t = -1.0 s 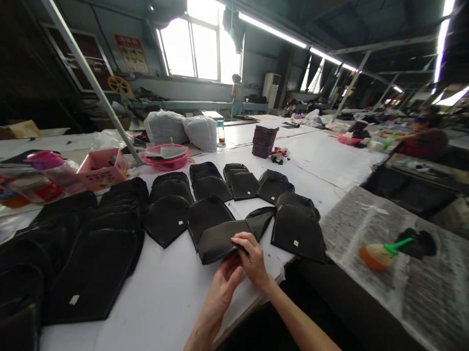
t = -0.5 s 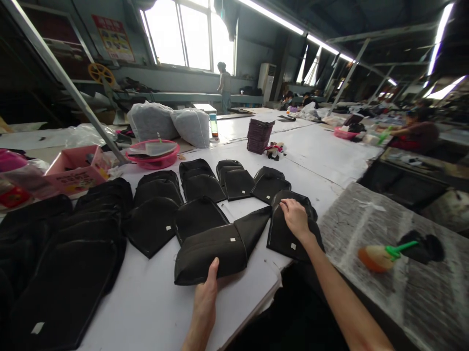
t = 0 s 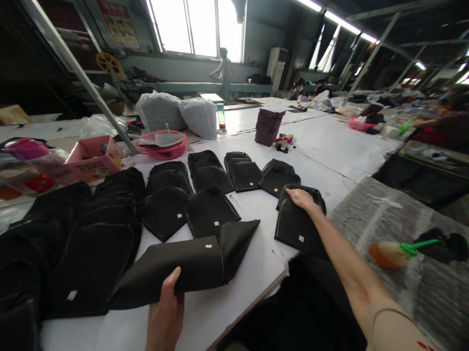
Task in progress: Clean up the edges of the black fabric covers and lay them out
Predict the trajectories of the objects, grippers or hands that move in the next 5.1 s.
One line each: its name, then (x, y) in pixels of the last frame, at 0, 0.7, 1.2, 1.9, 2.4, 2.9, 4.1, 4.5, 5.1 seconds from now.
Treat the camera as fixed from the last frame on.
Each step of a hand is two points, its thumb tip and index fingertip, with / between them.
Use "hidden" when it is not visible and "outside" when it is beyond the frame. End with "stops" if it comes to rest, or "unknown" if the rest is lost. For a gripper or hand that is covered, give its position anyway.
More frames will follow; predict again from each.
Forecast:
black fabric cover with white sticker: (189, 263) (146, 344) outside outside outside outside outside outside outside
left hand: (185, 273)/(177, 265) outside/(98, 336) outside outside outside outside outside unknown
right hand: (290, 182)/(292, 180) (215, 318)/(206, 277) outside outside outside (128, 345)/(147, 328) outside outside outside

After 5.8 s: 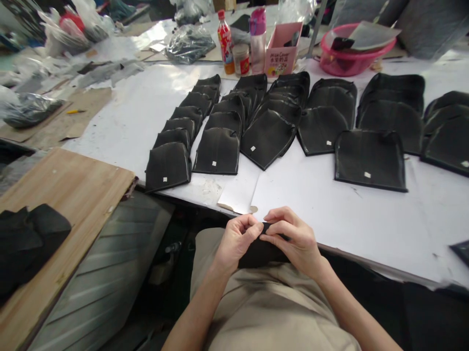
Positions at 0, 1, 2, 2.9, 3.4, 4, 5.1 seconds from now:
black fabric cover with white sticker: (262, 250) (275, 255) (271, 249) (271, 250) (271, 252) (273, 250) (261, 243)
left hand: (264, 223)/(256, 235) (265, 231)/(259, 242) (264, 225)/(262, 241) (277, 234)/(264, 239) (280, 236)/(268, 238) (273, 233)/(265, 238) (239, 224)/(234, 234)
right hand: (263, 235)/(269, 240) (269, 234)/(266, 223) (273, 229)/(276, 234) (277, 230)/(279, 234) (278, 233)/(278, 239) (278, 233)/(282, 235) (282, 230)/(286, 239)

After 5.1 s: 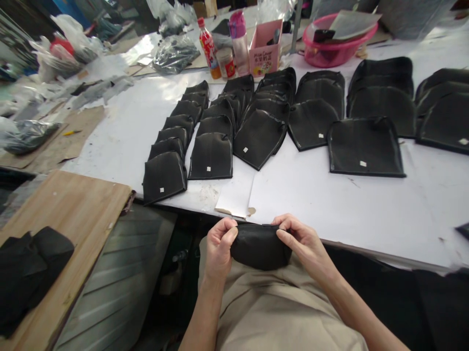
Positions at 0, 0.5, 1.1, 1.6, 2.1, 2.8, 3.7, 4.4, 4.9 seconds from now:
black fabric cover with white sticker: (259, 246) (255, 247) (243, 243) (241, 242) (246, 248) (242, 258) (251, 258) stops
left hand: (236, 228)/(232, 239) (230, 231)/(226, 242) (240, 243)/(239, 245) (235, 235)/(233, 240) (238, 240)/(236, 244) (248, 234)/(243, 246) (251, 239)/(248, 247) (251, 237)/(248, 241) (254, 235)/(251, 241)
right hand: (279, 230)/(284, 239) (271, 230)/(277, 237) (245, 236)/(253, 243) (260, 237)/(256, 224) (261, 229)/(264, 236) (252, 241)/(254, 246) (255, 240)/(252, 229) (257, 237)/(254, 224) (263, 240)/(261, 244)

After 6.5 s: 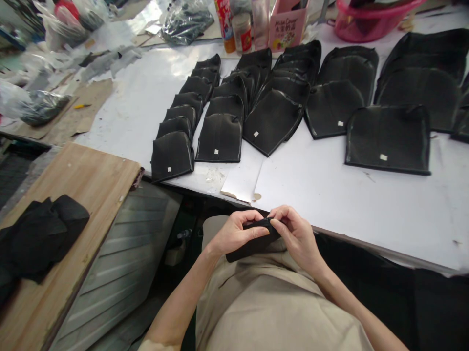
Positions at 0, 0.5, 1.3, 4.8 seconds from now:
black fabric cover with white sticker: (255, 242) (255, 240) (255, 238) outside
left hand: (269, 231)/(261, 231) (251, 220)/(236, 234) (217, 211)/(218, 224) unknown
right hand: (273, 219)/(276, 225) (265, 219)/(267, 220) (285, 200)/(291, 215) (461, 250)/(454, 229)

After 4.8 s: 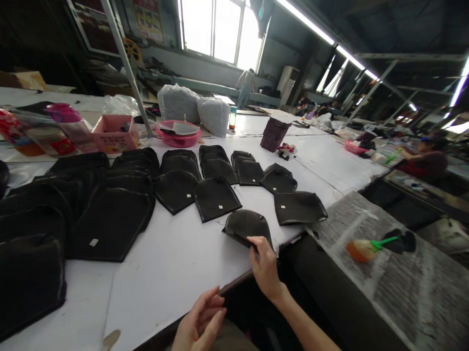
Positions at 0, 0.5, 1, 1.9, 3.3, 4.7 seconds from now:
black fabric cover with white sticker: (248, 228) (214, 289) (175, 323) outside outside outside
right hand: (258, 248)/(248, 239) (236, 271)/(232, 263) (208, 266)/(207, 258) (172, 295)/(174, 307) (160, 331)/(170, 318) (147, 307)/(146, 292)

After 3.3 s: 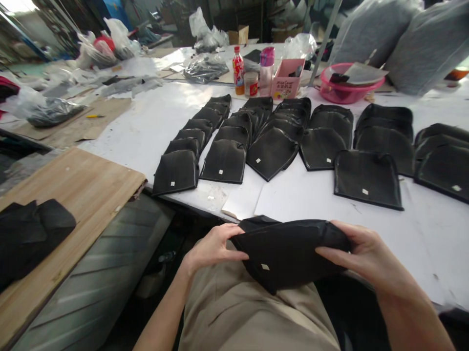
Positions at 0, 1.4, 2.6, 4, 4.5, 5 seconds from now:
black fabric cover with white sticker: (289, 252) (255, 246) (253, 249) (258, 255) (257, 260) (256, 260)
left hand: (248, 257)/(249, 243) (222, 228)/(226, 229) (218, 233)/(224, 240) (243, 243)/(245, 248) (260, 238)/(257, 248) (261, 239)/(257, 246)
right hand: (312, 248)/(315, 246) (293, 224)/(285, 214) (281, 224)/(285, 231) (271, 243)/(276, 245) (264, 248)/(268, 251) (264, 250)/(266, 255)

